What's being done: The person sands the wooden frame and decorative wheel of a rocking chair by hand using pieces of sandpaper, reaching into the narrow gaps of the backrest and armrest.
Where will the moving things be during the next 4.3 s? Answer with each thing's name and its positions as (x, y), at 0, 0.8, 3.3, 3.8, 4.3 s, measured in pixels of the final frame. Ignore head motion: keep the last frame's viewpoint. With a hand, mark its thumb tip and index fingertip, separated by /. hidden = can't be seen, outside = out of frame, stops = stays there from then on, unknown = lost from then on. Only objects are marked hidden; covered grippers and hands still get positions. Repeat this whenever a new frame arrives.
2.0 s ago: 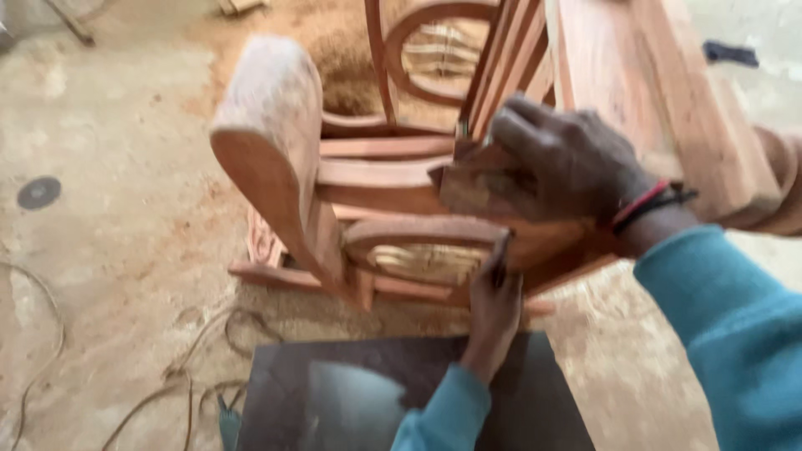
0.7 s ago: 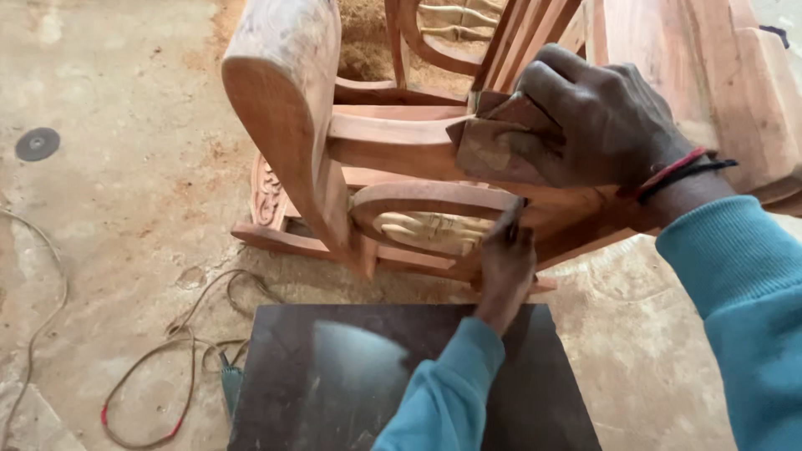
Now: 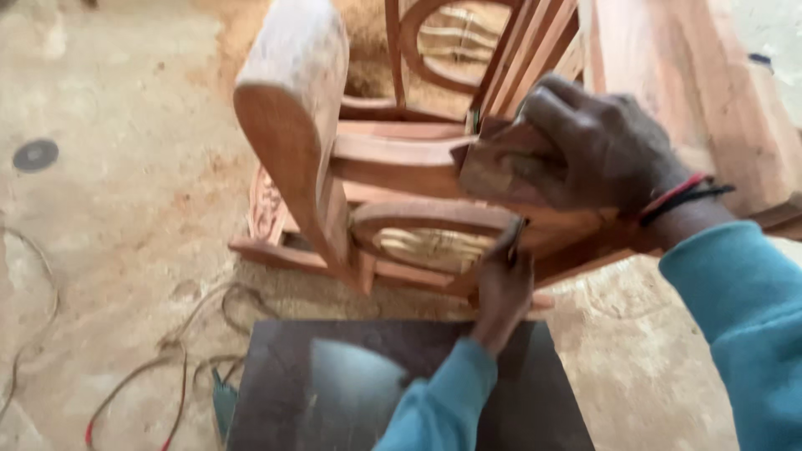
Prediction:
small folded sandpaper piece: (515, 236) (525, 231) (485, 232) (494, 236) (495, 239)
left hand: (526, 240)/(522, 215) (543, 257)/(523, 217) (505, 258)/(481, 223) (518, 272)/(496, 234) (515, 278)/(491, 232)

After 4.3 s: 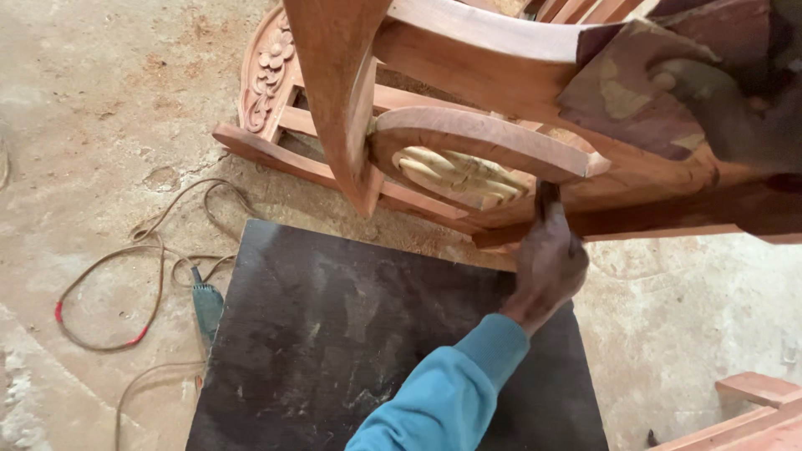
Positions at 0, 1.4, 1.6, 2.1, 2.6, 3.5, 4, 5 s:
bunch of worn sandpaper sheets: hidden (701, 76) (717, 63) (691, 82) (713, 70) (713, 69) (709, 66) (710, 83)
small folded sandpaper piece: (546, 195) (456, 171) (453, 159) (459, 181) (463, 173) (494, 183) (526, 199) (507, 198)
left hand: (558, 244)/(543, 187) (446, 212)/(455, 184) (449, 197)/(448, 187) (453, 208)/(472, 166) (459, 210)/(462, 190) (508, 211)/(502, 188) (532, 228)/(545, 184) (517, 219)/(525, 191)

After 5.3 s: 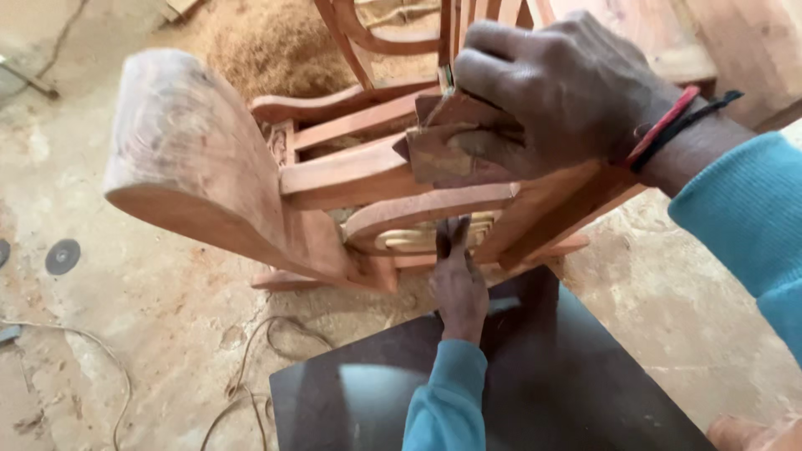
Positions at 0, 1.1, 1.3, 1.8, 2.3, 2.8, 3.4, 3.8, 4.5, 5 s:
small folded sandpaper piece: (451, 232) (455, 221) (458, 230) (452, 231) (472, 228) (475, 230) (457, 228) (457, 224) (479, 221) (446, 252)
left hand: (468, 247)/(463, 221) (468, 249)/(468, 239) (469, 240)/(469, 214) (455, 256)/(455, 222) (479, 255)/(475, 217) (484, 251)/(479, 215) (459, 252)/(460, 226) (460, 250)/(461, 240) (484, 251)/(485, 235) (468, 265)/(460, 212)

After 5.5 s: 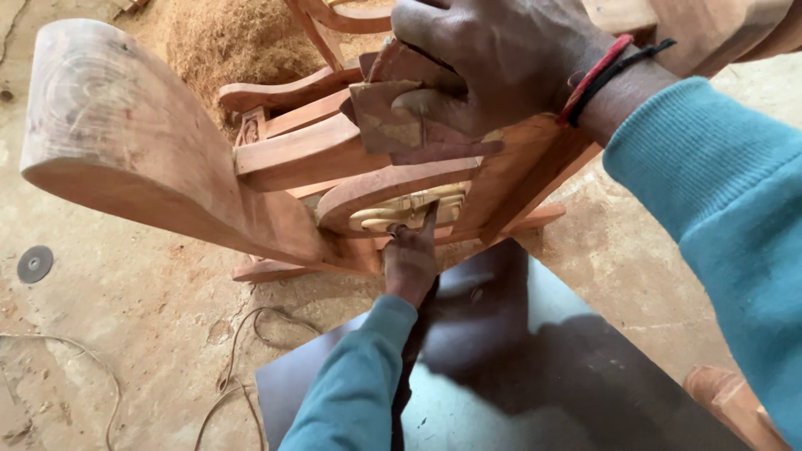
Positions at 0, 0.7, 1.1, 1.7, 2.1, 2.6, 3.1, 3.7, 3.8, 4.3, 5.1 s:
small folded sandpaper piece: (399, 232) (400, 230) hidden hidden hidden hidden (437, 207) (439, 200) (440, 199) (452, 208) (442, 199)
left hand: (421, 250)/(433, 201) (413, 245)/(443, 205) (398, 252)/(416, 208) (378, 272)/(380, 216) (374, 276)/(366, 240) (398, 259)/(380, 211) (469, 221)/(449, 205) (444, 223)/(445, 216) (457, 194)/(455, 195) (461, 223)/(462, 214) (463, 220)/(462, 222)

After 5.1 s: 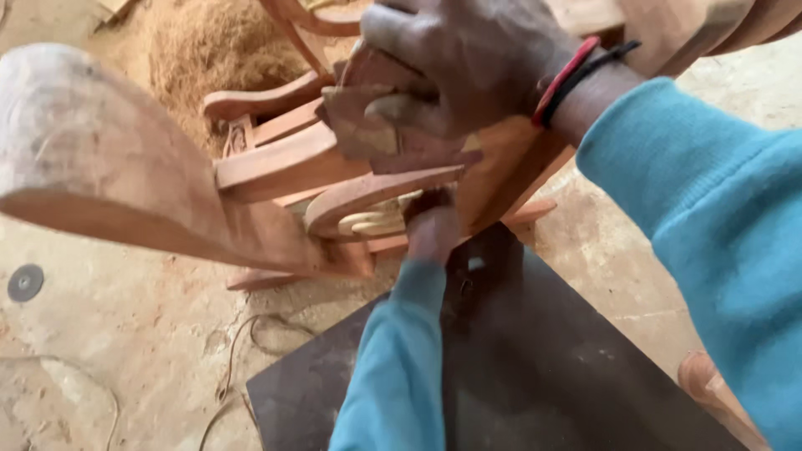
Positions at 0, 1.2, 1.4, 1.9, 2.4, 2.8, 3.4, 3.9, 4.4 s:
small folded sandpaper piece: (431, 200) (404, 210) (434, 211) (425, 213) (407, 207) (404, 209) (394, 206) (419, 213) (425, 209)
left hand: (452, 221)/(452, 223) (417, 223)/(412, 211) (443, 226)/(442, 228) (429, 237)/(430, 210) (418, 221)/(417, 207) (415, 228)/(410, 207) (409, 230)/(409, 229) (424, 237)/(426, 213) (431, 228)/(434, 221)
right hand: (384, 110)/(403, 61) (386, 106)/(401, 50) (386, 117)/(398, 54) (381, 119)/(391, 44) (381, 113)/(397, 55) (382, 111)/(400, 53) stops

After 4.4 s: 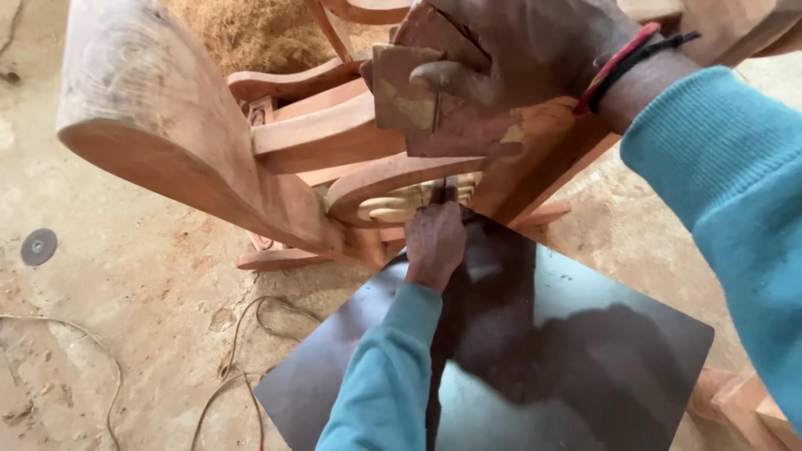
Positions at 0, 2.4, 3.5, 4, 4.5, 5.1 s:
small folded sandpaper piece: (444, 192) (438, 191) (461, 182) (463, 195) (454, 196) (467, 192)
left hand: (449, 211)/(451, 204) (447, 220)/(448, 210) (471, 201)/(468, 172) (469, 212)/(468, 175) (469, 200)/(467, 192) (470, 203)/(472, 175)

